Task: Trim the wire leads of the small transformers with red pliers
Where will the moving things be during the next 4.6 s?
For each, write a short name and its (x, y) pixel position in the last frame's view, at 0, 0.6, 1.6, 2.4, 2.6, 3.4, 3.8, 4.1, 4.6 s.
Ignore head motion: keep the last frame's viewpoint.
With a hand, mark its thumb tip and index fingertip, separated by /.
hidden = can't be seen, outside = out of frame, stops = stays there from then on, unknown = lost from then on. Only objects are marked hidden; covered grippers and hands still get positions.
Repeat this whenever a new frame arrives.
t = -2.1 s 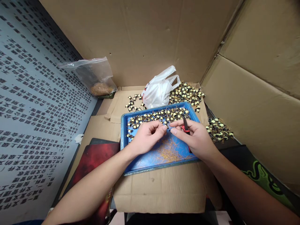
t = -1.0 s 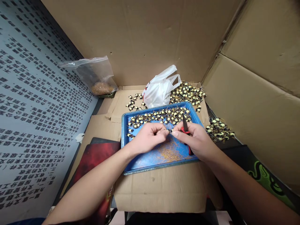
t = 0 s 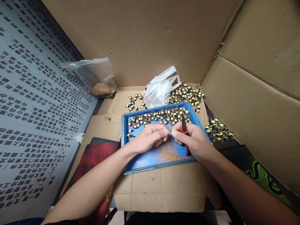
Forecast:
red-handled pliers: (185, 132) (185, 131) (185, 131) (180, 139) (180, 142) (179, 143) (182, 140) (181, 139) (185, 138)
left hand: (171, 131)/(164, 141) (170, 129)/(164, 140) (170, 130)/(166, 142) (169, 131)/(159, 140) (168, 134)/(157, 140) (167, 131)/(157, 138) (167, 127)/(158, 137) (168, 128)/(160, 139) (171, 135)/(159, 141)
right hand: (170, 133)/(175, 137) (172, 130)/(175, 135) (170, 133)/(174, 137) (175, 136)/(173, 138) (176, 138)/(172, 138) (180, 142)/(172, 141) (178, 138)/(172, 138) (173, 136)/(171, 139) (175, 135)/(173, 138)

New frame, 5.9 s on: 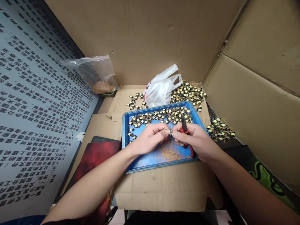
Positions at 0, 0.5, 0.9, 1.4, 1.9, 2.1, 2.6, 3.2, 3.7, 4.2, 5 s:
red-handled pliers: (186, 133) (186, 132) (185, 133) (185, 133) (186, 133) (187, 134) (186, 139) (189, 133) (188, 132) (183, 128) (180, 126)
small yellow and black transformer: (170, 133) (170, 133) (170, 133) (171, 133) (169, 136) (170, 138) (168, 136) (170, 127) (165, 122) (165, 122) (162, 118)
left hand: (172, 131)/(163, 140) (172, 132)/(163, 141) (173, 133)/(163, 141) (173, 133)/(163, 141) (172, 134)/(159, 141) (173, 140)/(160, 144) (169, 134)/(157, 141) (173, 133)/(175, 128) (167, 128)/(164, 119) (168, 128)/(164, 122) (165, 122)/(161, 115)
right hand: (172, 134)/(174, 137) (171, 135)/(175, 138) (171, 135)/(175, 139) (171, 136)/(176, 139) (172, 136)/(169, 127) (171, 136)/(171, 138) (171, 138)/(167, 133) (175, 129)/(175, 132) (175, 129)/(174, 127) (176, 130)/(174, 123) (175, 129)/(170, 117)

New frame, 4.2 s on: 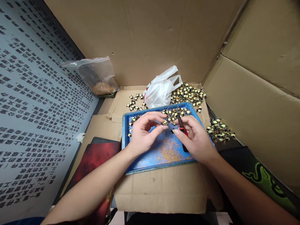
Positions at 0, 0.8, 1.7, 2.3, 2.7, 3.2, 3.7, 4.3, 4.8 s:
red-handled pliers: (183, 129) (180, 127) (183, 127) (183, 127) (182, 127) (189, 122) (181, 127) (178, 128) (179, 128)
small yellow and black transformer: (165, 123) (162, 119) (161, 119) (162, 118) (163, 118) (167, 129) (162, 118) (162, 119) (165, 123)
left hand: (167, 129)/(164, 123) (165, 122)/(161, 116) (166, 125)/(160, 118) (166, 124)/(160, 119) (166, 124)/(161, 119) (170, 133)/(167, 127) (165, 123)/(159, 120) (165, 123)/(160, 120) (168, 128)/(165, 123)
right hand: (175, 131)/(174, 124) (175, 130)/(170, 118) (177, 130)/(172, 116) (178, 128)/(172, 116) (178, 129)/(172, 117) (182, 123)/(178, 115) (177, 128)/(172, 115) (174, 130)/(169, 117) (173, 129)/(165, 125)

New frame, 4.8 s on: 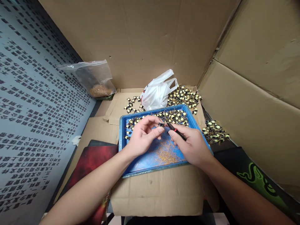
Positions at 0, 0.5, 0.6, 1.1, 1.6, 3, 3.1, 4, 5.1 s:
red-handled pliers: (175, 130) (180, 126) (179, 127) (178, 130) (177, 130) (177, 129) (182, 124) (190, 131) (188, 132)
small yellow and black transformer: (161, 125) (162, 127) (160, 122) (160, 122) (161, 123) (163, 126) (164, 130) (168, 131) (169, 132)
left hand: (165, 130)/(161, 125) (166, 133)/(161, 128) (163, 129)/(158, 125) (163, 127)/(158, 124) (165, 129)/(159, 124) (165, 131)/(162, 126) (166, 134)/(164, 129) (170, 136)/(170, 131) (170, 137)/(173, 131)
right hand: (170, 131)/(161, 127) (174, 127)/(170, 120) (175, 128)/(170, 117) (173, 132)/(167, 120) (173, 132)/(167, 121) (173, 129)/(167, 120) (176, 125)/(171, 118) (175, 130)/(172, 132) (174, 133)/(175, 138)

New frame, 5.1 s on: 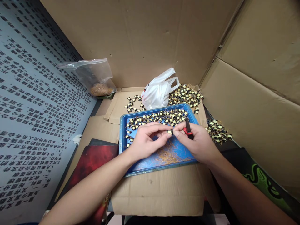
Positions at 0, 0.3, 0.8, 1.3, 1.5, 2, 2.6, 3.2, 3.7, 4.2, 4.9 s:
red-handled pliers: (189, 132) (190, 131) (190, 132) (189, 132) (191, 131) (181, 132) (179, 132) stops
small yellow and black transformer: (170, 132) (170, 132) (171, 134) (170, 134) (170, 131) (165, 129) (162, 125) (162, 124) (162, 124) (161, 123) (160, 122)
left hand: (171, 137)/(174, 130) (172, 138)/(175, 131) (172, 139)/(176, 133) (172, 139)/(176, 133) (172, 137)/(173, 130) (170, 135)/(164, 130) (165, 131)/(163, 122) (165, 130)/(163, 122) (165, 130)/(163, 122) (164, 129)/(162, 122) (164, 126)/(159, 125)
right hand: (175, 132)/(176, 137) (175, 132)/(176, 138) (174, 134)/(177, 139) (173, 135)/(177, 138) (175, 131)/(175, 135) (178, 134)/(177, 128) (178, 134)/(172, 125) (179, 134)/(172, 124) (179, 134)/(171, 124) (179, 134)/(170, 124) (179, 134)/(169, 123)

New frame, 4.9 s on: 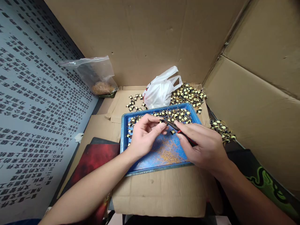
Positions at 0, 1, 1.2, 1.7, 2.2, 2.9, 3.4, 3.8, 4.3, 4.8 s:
red-handled pliers: (180, 131) (181, 131) (181, 131) (181, 132) (180, 132) (182, 130) (184, 131) (182, 131) (196, 134) (192, 137)
small yellow and black transformer: (162, 122) (161, 123) (161, 123) (162, 123) (162, 121) (162, 123) (164, 123) (162, 122) (169, 129) (172, 133)
left hand: (167, 126)/(161, 124) (166, 128)/(163, 123) (166, 129)/(164, 123) (167, 130)/(164, 123) (164, 126)/(161, 124) (167, 129)/(165, 122) (168, 129)/(166, 122) (165, 127)/(165, 121) (173, 136)/(170, 128) (175, 140)/(173, 135)
right hand: (181, 134)/(172, 122) (181, 134)/(175, 124) (181, 135)/(175, 124) (180, 134)/(174, 124) (181, 135)/(173, 124) (181, 134)/(175, 122) (180, 133)/(175, 120) (179, 132)/(176, 120) (180, 131)/(178, 129) (179, 133)/(177, 134)

